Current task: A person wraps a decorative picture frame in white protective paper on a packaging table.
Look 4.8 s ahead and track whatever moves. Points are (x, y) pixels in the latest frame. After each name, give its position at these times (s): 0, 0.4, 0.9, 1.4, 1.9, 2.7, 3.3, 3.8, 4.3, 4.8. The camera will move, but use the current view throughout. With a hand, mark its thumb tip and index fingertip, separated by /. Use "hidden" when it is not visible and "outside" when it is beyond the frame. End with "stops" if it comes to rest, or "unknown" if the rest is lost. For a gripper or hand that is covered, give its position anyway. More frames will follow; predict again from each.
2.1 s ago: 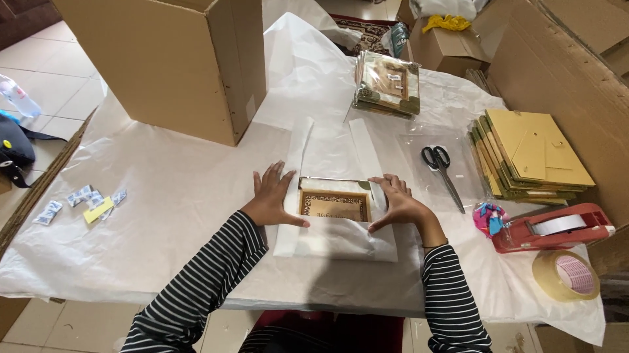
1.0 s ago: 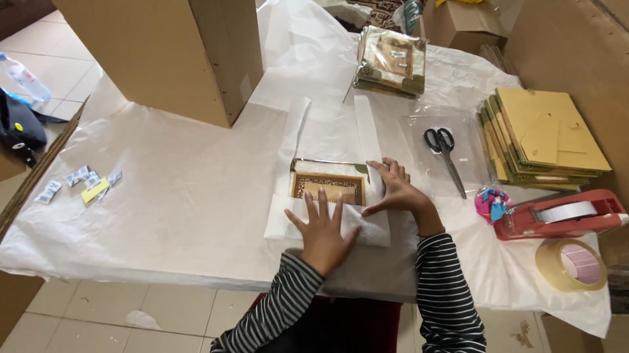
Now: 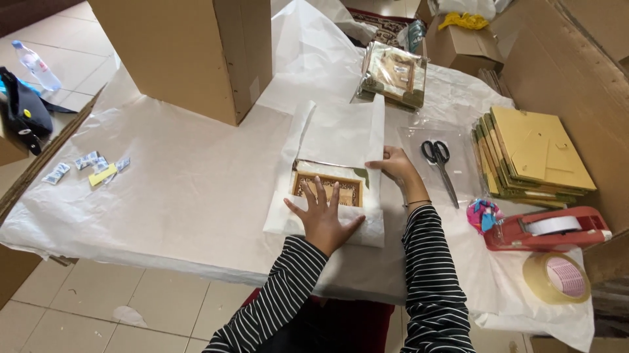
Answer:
white wrapping paper sheet: (329, 172) (327, 171) (329, 171) (330, 172) (331, 168) (330, 187) (330, 185) (331, 186) (330, 185) (326, 192)
left hand: (363, 217)/(335, 185) (362, 215)/(335, 184) (359, 223)/(383, 207) (364, 217)/(381, 192) (365, 218)/(383, 192) (364, 217)/(380, 193) (363, 218)/(376, 193) (365, 219)/(379, 192) (366, 220)/(379, 192) (366, 225)/(375, 205)
right hand: (364, 169)/(371, 150) (379, 164)/(390, 133) (363, 166)/(369, 150) (361, 163)/(366, 155) (359, 159)/(363, 144) (375, 181)/(374, 180) (386, 205)/(381, 187) (400, 182)/(400, 187) (395, 189)/(394, 186) (373, 234)/(376, 234)

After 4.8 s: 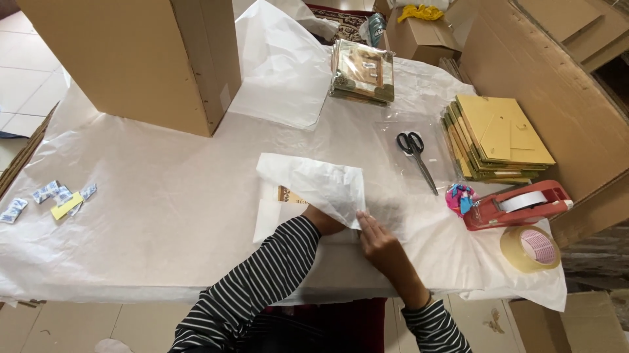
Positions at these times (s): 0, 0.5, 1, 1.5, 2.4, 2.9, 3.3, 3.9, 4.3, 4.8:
left hand: (354, 223)/(360, 203) (340, 232)/(347, 217) (266, 210)/(253, 200) (259, 193)/(262, 163) (263, 209)/(271, 200) (258, 221)/(269, 204) (253, 172)/(259, 157) (262, 157)/(272, 156) (265, 160)/(275, 150) (266, 146)/(258, 148)
right hand: (362, 232)/(365, 232) (353, 244)/(363, 236) (351, 248)/(358, 228) (351, 246)/(358, 225) (351, 244)/(360, 224) (352, 244)/(361, 225) (351, 244)/(359, 226) (351, 243)/(361, 220) (345, 244)/(363, 207) (342, 247)/(369, 212)

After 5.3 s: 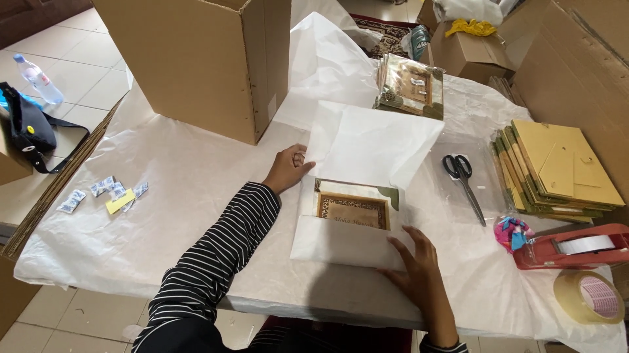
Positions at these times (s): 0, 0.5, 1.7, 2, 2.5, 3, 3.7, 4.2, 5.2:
white wrapping paper sheet: (359, 191) (355, 198) (356, 194) (357, 195) (358, 195) (358, 216) (359, 222) stops
left hand: (314, 164)/(309, 155) (322, 236)/(309, 179) (319, 232)/(313, 175) (320, 230)/(311, 175) (318, 225)/(313, 177) (319, 223)/(315, 172) (313, 226)/(313, 195) (308, 229)/(302, 221) (303, 238)/(310, 230)
right hand: (380, 266)/(391, 238) (366, 235)/(372, 207) (408, 181)/(411, 176) (397, 187)/(410, 169) (398, 188)/(403, 185) (399, 189)/(398, 181) (407, 207)/(408, 203) (406, 248)/(404, 244) (413, 268)/(427, 248)

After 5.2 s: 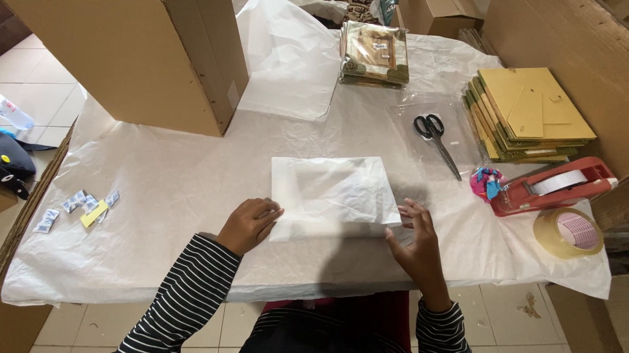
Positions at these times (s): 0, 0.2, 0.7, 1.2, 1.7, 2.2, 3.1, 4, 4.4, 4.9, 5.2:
right hand: (387, 231)/(398, 208) (389, 227)/(391, 212) (386, 222)/(389, 218) (389, 218)/(390, 206) (390, 223)/(386, 211) (386, 205)/(391, 203) (375, 194)/(380, 206) (386, 219)/(384, 206) (389, 228)/(386, 213) (384, 227)/(386, 218) (380, 228)/(384, 219)

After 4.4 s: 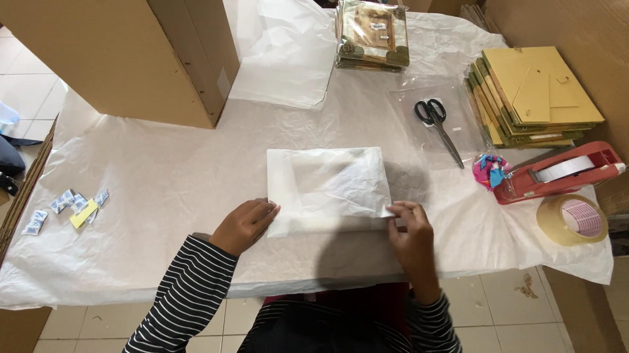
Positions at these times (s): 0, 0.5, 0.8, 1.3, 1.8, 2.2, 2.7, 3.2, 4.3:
left hand: (273, 217)/(278, 210) (273, 217)/(278, 208) (273, 217)/(278, 208) (273, 217)/(277, 210) (272, 221)/(277, 211) (274, 223)/(279, 216) (277, 228)/(282, 221) (278, 235)/(280, 225) (295, 233)/(300, 186)
right hand: (391, 222)/(387, 207) (386, 223)/(388, 213) (382, 223)/(386, 213) (390, 218)/(388, 214) (388, 222)/(386, 220) (389, 222)/(386, 220) (390, 223)/(387, 222) (391, 227)/(388, 221) (361, 214)/(352, 177)

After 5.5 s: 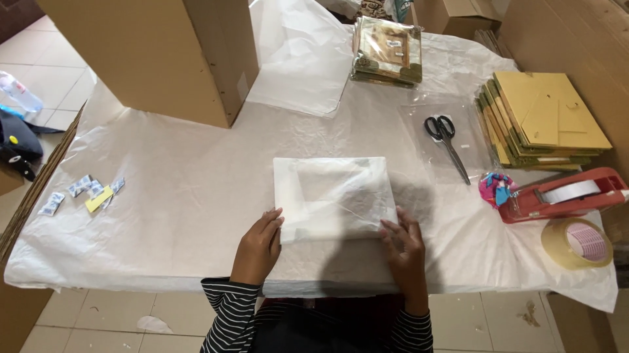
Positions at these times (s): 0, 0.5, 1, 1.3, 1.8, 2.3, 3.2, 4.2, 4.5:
left hand: (280, 229)/(283, 218) (285, 232)/(285, 225) (287, 225)/(276, 231) (287, 225)/(275, 233) (286, 225)/(276, 234) (284, 225)/(278, 233) (282, 227)/(279, 234) (291, 186)/(282, 181) (288, 168)/(274, 169)
right hand: (382, 233)/(381, 221) (397, 228)/(398, 224) (395, 224)/(398, 225) (394, 225)/(398, 226) (394, 226)/(398, 226) (397, 220)/(396, 237) (396, 226)/(394, 240) (391, 239)/(375, 220) (388, 236)/(374, 220)

